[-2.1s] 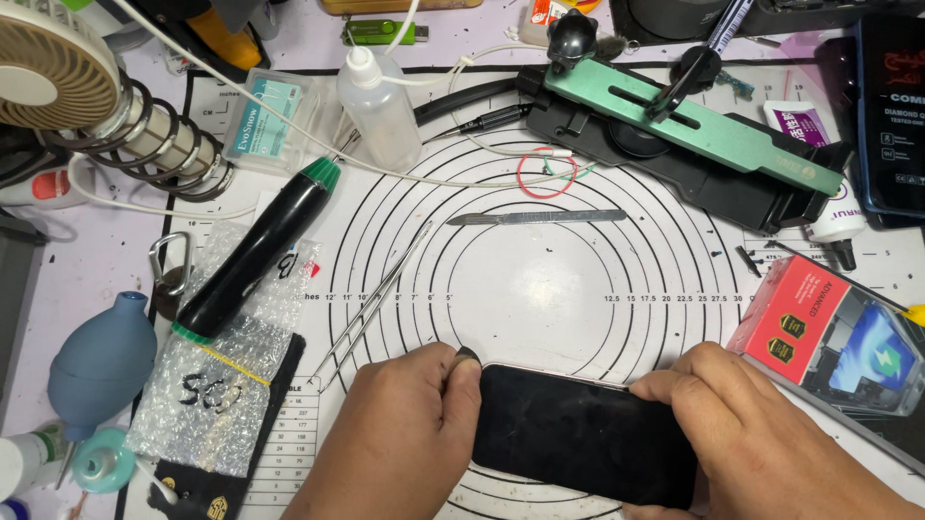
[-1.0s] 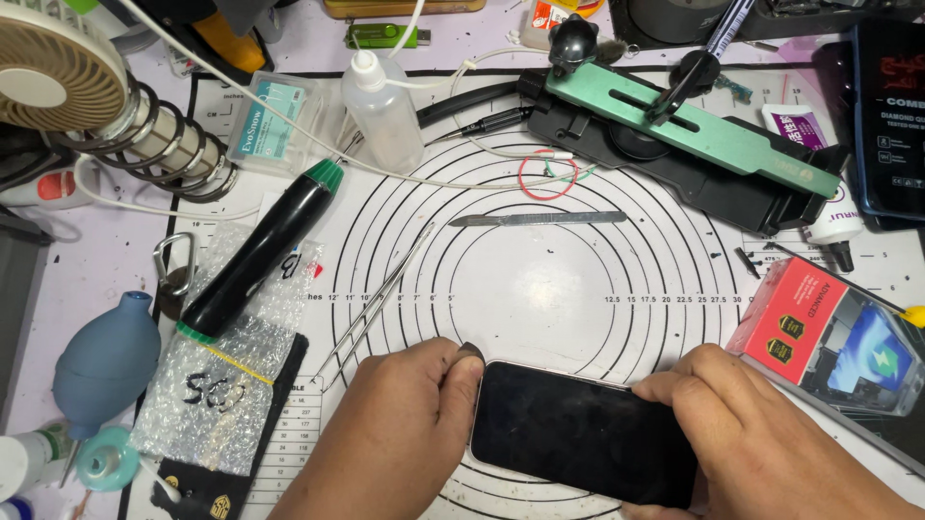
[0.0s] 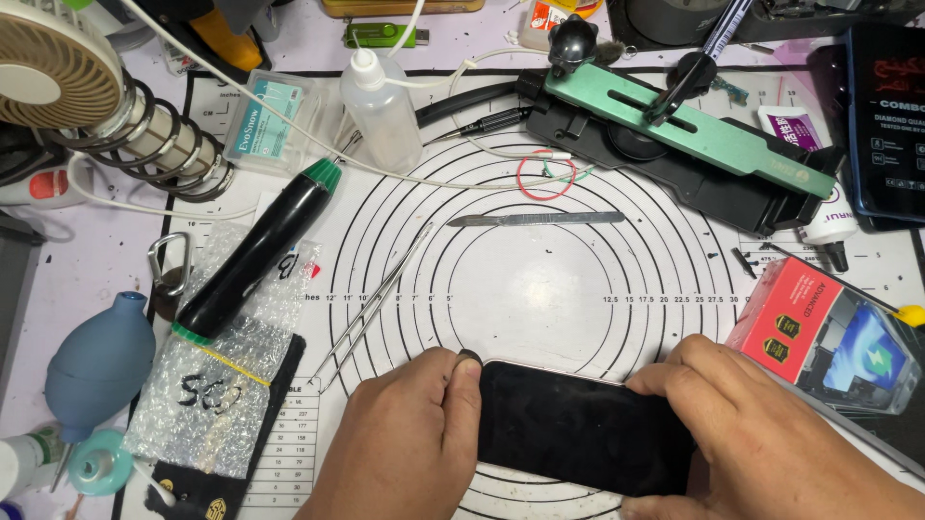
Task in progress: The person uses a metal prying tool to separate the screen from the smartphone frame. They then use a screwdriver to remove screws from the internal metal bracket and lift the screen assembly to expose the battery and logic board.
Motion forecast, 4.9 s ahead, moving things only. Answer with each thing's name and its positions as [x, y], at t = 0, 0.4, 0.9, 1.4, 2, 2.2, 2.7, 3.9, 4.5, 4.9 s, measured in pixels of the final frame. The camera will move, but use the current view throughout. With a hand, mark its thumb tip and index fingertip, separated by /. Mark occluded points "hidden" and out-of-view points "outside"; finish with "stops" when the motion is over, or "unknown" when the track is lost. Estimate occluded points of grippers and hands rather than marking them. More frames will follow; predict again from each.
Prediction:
small metal prying pick: [470, 357] [459, 359] [461, 365] [468, 360] [476, 365] [475, 362] [471, 354] [464, 362] [442, 384] [451, 434]
left hand: [469, 369]/[457, 403] [456, 373]/[453, 412] [455, 386]/[456, 421] [472, 371]/[454, 420] [476, 385]/[460, 414] [489, 386]/[472, 409] [474, 367]/[465, 413] [467, 373]/[458, 399] [438, 404]/[430, 446] [451, 446]/[446, 486]

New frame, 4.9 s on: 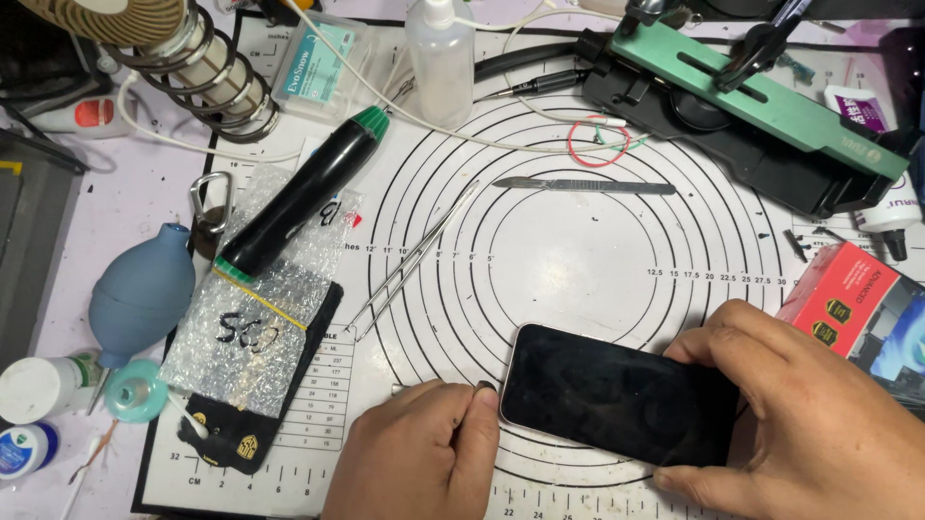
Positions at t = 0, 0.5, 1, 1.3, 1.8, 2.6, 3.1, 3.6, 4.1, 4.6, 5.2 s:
small metal prying pick: [486, 387] [493, 393] [502, 396] [499, 392] [492, 383] [496, 384] [491, 379] [495, 386] [495, 389] [493, 386] [489, 407]
left hand: [486, 398]/[477, 437] [492, 406]/[482, 438] [500, 409]/[493, 444] [493, 410]/[492, 437] [494, 396]/[480, 438] [493, 399]/[485, 433] [482, 402]/[469, 442] [495, 397]/[486, 435] [492, 400]/[483, 434] [490, 404]/[472, 454] [481, 423]/[476, 441]

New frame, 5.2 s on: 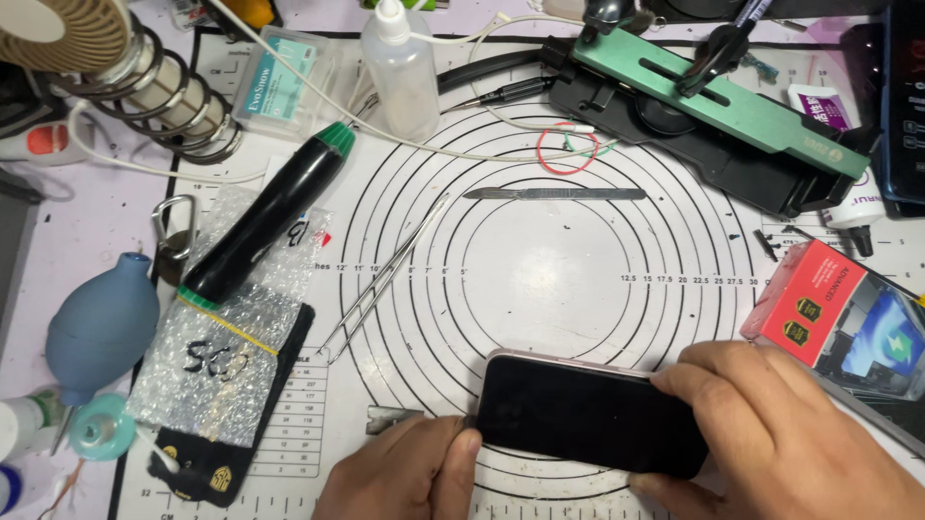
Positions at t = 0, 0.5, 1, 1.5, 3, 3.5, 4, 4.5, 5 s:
smartphone with black screen: [593, 413] [581, 439] [578, 456] [577, 455] [588, 410] [587, 409] [585, 411] [591, 412] [583, 413]
small metal prying pick: [471, 422] hidden hidden hidden [467, 420] [453, 410] [438, 400] [422, 389] [461, 367]
left hand: [464, 440]/[460, 458] [472, 461]/[464, 459] [480, 455]/[472, 452] [480, 453]/[474, 451] [469, 429]/[455, 481] [465, 432]/[458, 471] [462, 446]/[462, 474] [416, 407]/[423, 390] [461, 385]/[447, 415]
right hand: [651, 481]/[671, 377] [649, 469]/[675, 408] [747, 437]/[733, 452] [664, 482]/[684, 433] [652, 476]/[631, 359] [652, 477]/[631, 361] [656, 475]/[630, 357] [649, 469]/[642, 357] [643, 465]/[652, 360]

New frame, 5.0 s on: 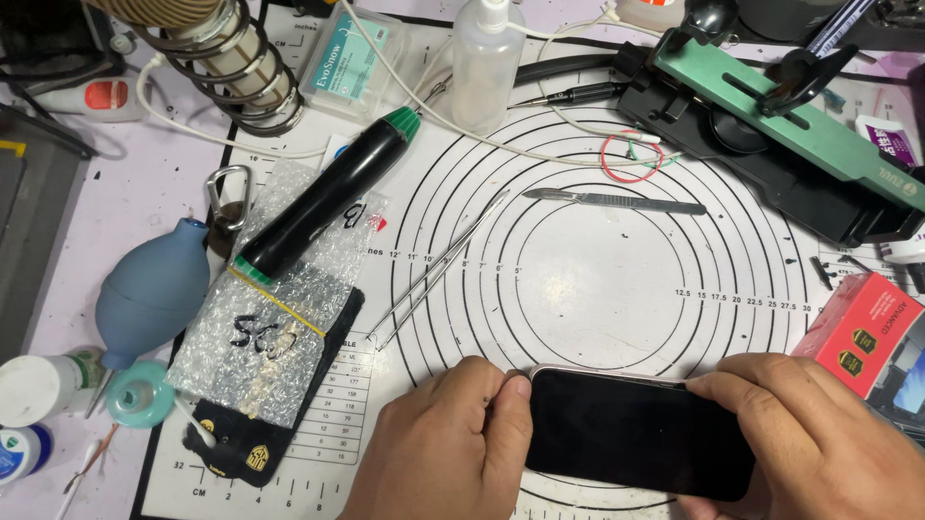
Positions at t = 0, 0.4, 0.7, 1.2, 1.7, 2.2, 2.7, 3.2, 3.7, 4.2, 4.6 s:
smartphone with black screen: [639, 432] [643, 435] [643, 436] [639, 437] [636, 426] [648, 418] [643, 434] [614, 474] [677, 414] [661, 355] [648, 354]
small metal prying pick: [520, 374] [523, 378] [520, 387] [521, 380] [521, 372] [522, 364] [445, 352] [414, 369] [417, 356] stops
left hand: [517, 392]/[499, 421] [527, 398]/[509, 432] [525, 402]/[515, 401] [518, 417]/[511, 397] [505, 405]/[506, 394] [509, 381]/[503, 387] [450, 390]/[447, 350] [426, 442]/[397, 375] [625, 356]/[681, 356] [609, 269]/[725, 301] [579, 259]/[691, 274]
right hand: [690, 489]/[710, 384] [686, 496]/[707, 391] [690, 487]/[712, 400] [677, 467]/[712, 394] [675, 458]/[709, 395] [690, 494]/[710, 380] [696, 516]/[701, 380] outside/[608, 398] outside/[702, 326] outside/[704, 318] [702, 519]/[698, 322]

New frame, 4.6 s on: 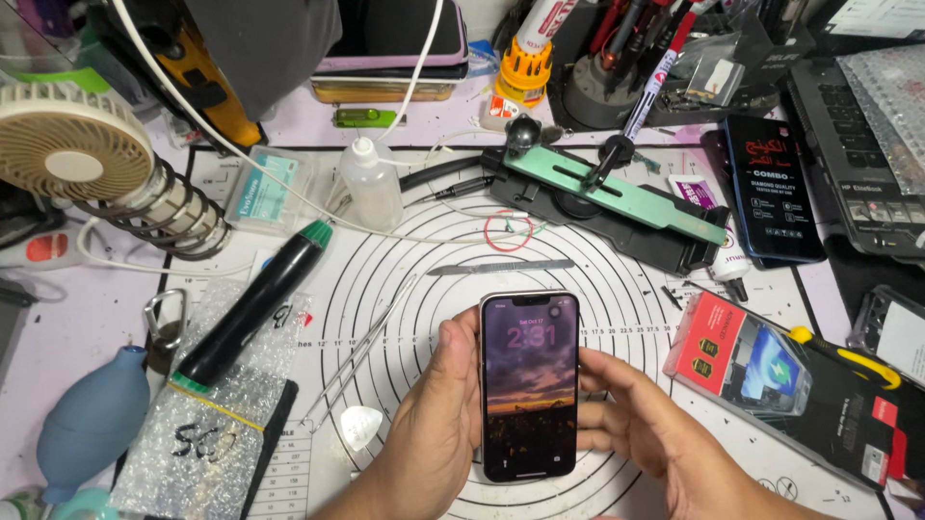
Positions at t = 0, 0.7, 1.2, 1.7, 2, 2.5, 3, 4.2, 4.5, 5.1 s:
smartphone with black screen: [529, 386] [536, 401] [537, 406] [549, 449] [547, 450] [565, 456] [577, 460] [574, 474] [553, 480] [558, 469]
left hand: [447, 321]/[540, 317] [455, 340]/[556, 332] [576, 429]/[546, 337] [588, 499]/[567, 360] [568, 497]/[560, 350] [558, 514]/[570, 352] outside/[578, 357] outside/[587, 437] [465, 508]/[512, 406] [482, 493]/[505, 458]
right hand: outside/[582, 352] outside/[572, 374] [610, 481]/[593, 379] outside/[589, 425] [598, 513]/[589, 405] [606, 514]/[598, 355] outside/[618, 344] [628, 476]/[610, 431] [615, 463]/[603, 434] [611, 458]/[591, 398]

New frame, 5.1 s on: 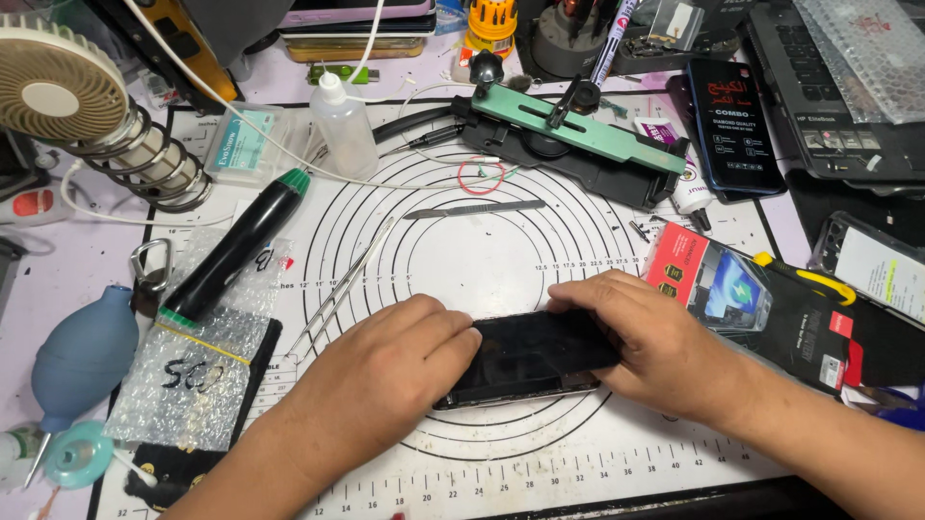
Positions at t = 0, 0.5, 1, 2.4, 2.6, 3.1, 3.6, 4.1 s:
left hand: [450, 374]/[470, 340] [448, 356]/[467, 330] [454, 368]/[480, 325] [475, 435]/[472, 338] [475, 425]/[472, 334] [476, 403]/[464, 339] [472, 377]/[462, 340] [481, 428]/[478, 344]
right hand: [578, 356]/[554, 294] [579, 350]/[561, 294] [578, 349]/[571, 300] [573, 397]/[560, 272] [572, 397]/[559, 274] [572, 395]/[559, 272] [573, 398]/[560, 266] [571, 400]/[561, 264]

